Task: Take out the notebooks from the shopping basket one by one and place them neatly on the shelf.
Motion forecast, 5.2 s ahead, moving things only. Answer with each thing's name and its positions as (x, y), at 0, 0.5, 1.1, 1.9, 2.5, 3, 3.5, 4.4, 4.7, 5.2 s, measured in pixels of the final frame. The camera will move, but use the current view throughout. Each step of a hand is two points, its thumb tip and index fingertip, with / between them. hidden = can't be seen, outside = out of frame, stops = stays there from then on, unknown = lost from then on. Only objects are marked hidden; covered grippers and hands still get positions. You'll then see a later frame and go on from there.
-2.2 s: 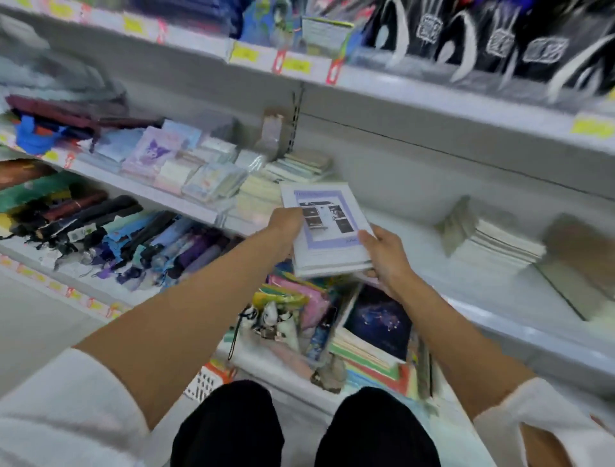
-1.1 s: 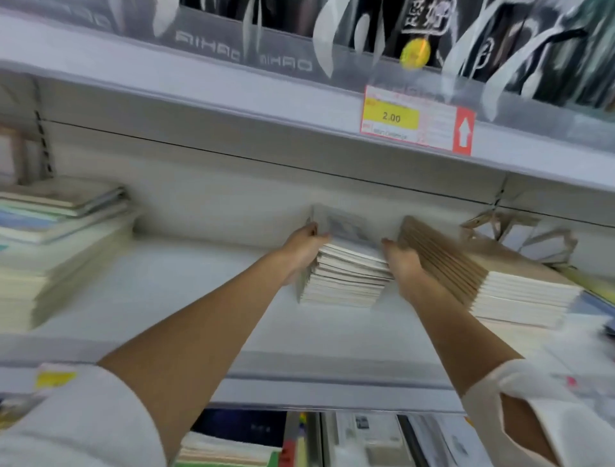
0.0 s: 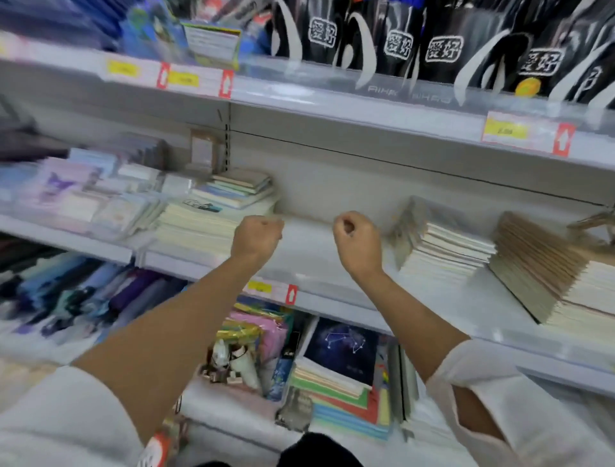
small white notebook with blue lettering: hidden outside outside outside outside outside (35, 421) (413, 230) (460, 214) (452, 218)
left hand: (278, 226)/(281, 238) (15, 390)/(29, 403) outside outside outside outside outside (386, 249)/(387, 241) (455, 229)/(431, 219) (449, 220)/(427, 210)
right hand: (338, 225)/(334, 231) (96, 367)/(106, 382) outside outside outside outside (60, 424)/(62, 413) (444, 247)/(440, 233) (490, 217)/(497, 219) (488, 236)/(487, 244)

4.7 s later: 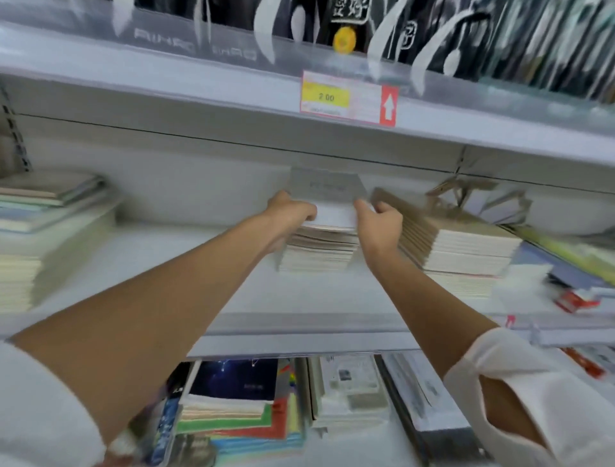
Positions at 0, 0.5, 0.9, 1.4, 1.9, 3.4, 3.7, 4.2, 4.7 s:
left hand: (320, 216)/(301, 206) (320, 205)/(300, 196) (313, 205)/(294, 199) (214, 223)/(224, 230) outside outside outside outside unknown
right hand: (354, 198)/(362, 199) (361, 216)/(360, 224) (358, 207)/(360, 215) (260, 227)/(271, 216) (33, 388)/(53, 367) outside outside outside outside

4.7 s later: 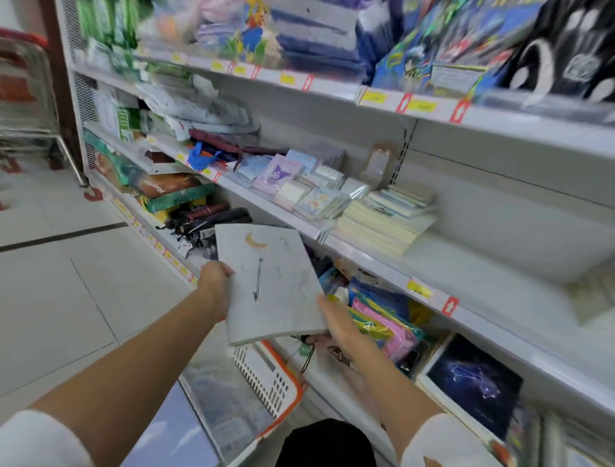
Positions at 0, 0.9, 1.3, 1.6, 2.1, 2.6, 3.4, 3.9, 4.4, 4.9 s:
white notebook with crescent moon: (271, 282) (502, 266) (490, 275) (486, 278) (486, 279) (494, 281) (497, 273) stops
blue notebook with clouds: (168, 438) (168, 438) (168, 438) (168, 438) (168, 438) (168, 438) (168, 438) (168, 438) (168, 438) (156, 449)
left hand: (231, 276)/(227, 273) (462, 261)/(470, 259) (457, 254)/(450, 239) (454, 264)/(452, 246) (451, 261)/(453, 246) (473, 268)/(465, 248) (365, 232)/(362, 235) (202, 320)/(198, 325) (130, 448)/(122, 459) outside
right hand: (318, 297)/(310, 315) (582, 281)/(571, 279) (546, 289)/(543, 301) (531, 297)/(536, 306) (534, 300)/(536, 308) (527, 298)/(534, 308) (411, 253)/(404, 256) (252, 338)/(252, 346) (241, 391)/(239, 389) (235, 391)/(233, 387)

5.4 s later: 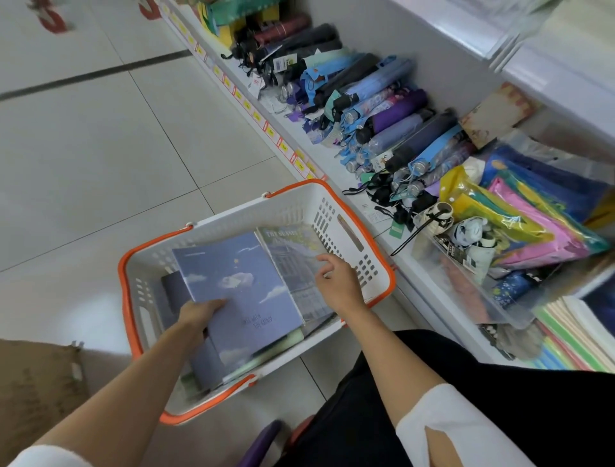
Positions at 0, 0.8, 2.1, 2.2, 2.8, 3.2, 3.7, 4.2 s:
blue notebook with clouds: (238, 297) (246, 279) (312, 262) (312, 262) (319, 201) (413, 136) outside outside
gray-blue illustrated notebook: (300, 272) (300, 272) hidden hidden (332, 263) (441, 241) hidden hidden
left hand: (227, 305)/(218, 303) (234, 283)/(239, 275) (311, 261)/(304, 263) (307, 268)/(307, 262) (280, 196)/(294, 193) (350, 77)/(345, 117) outside outside
right hand: (321, 273)/(317, 258) (319, 275)/(318, 252) (361, 253)/(368, 239) (362, 252)/(368, 240) (354, 230)/(365, 237) (535, 181)/(525, 165) outside outside

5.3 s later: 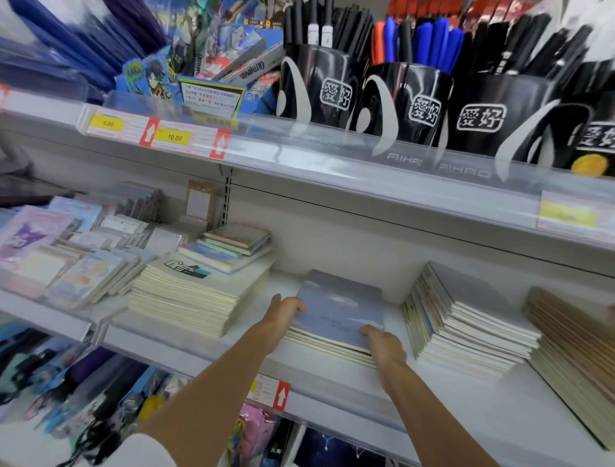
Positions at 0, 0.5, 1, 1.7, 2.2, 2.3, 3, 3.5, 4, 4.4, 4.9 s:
pale pink illustrated notebook: outside outside outside outside outside outside outside outside outside outside (149, 367)
left hand: (304, 310)/(283, 297) (290, 290)/(287, 292) (173, 330)/(163, 339) outside outside outside outside outside outside outside (67, 371)/(93, 354)
right hand: (363, 328)/(370, 341) (367, 322)/(382, 317) (243, 370)/(242, 372) outside outside outside outside outside outside outside (229, 381)/(227, 357)

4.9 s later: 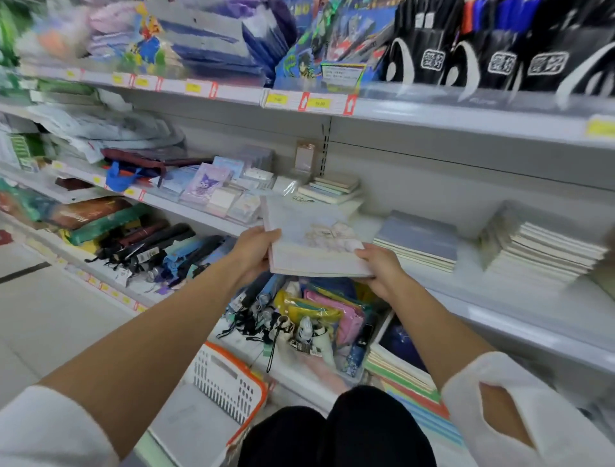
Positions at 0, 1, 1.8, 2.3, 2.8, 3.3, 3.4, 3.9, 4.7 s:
pale pink illustrated notebook: (315, 239) (420, 234) (423, 232) (423, 232) hidden hidden hidden hidden hidden
dark gray notebook with white text: outside outside outside outside outside outside outside outside (106, 437)
left hand: (279, 235)/(283, 233) (383, 228)/(387, 223) (319, 235)/(317, 236) (179, 364)/(172, 365) outside outside outside outside (90, 428)/(93, 435)
right hand: (355, 255)/(352, 244) (453, 247)/(453, 256) (368, 244)/(360, 248) (229, 345)/(225, 358) (186, 423)/(180, 424) (154, 450)/(157, 439) (150, 458)/(156, 446) outside (161, 418)/(181, 408)

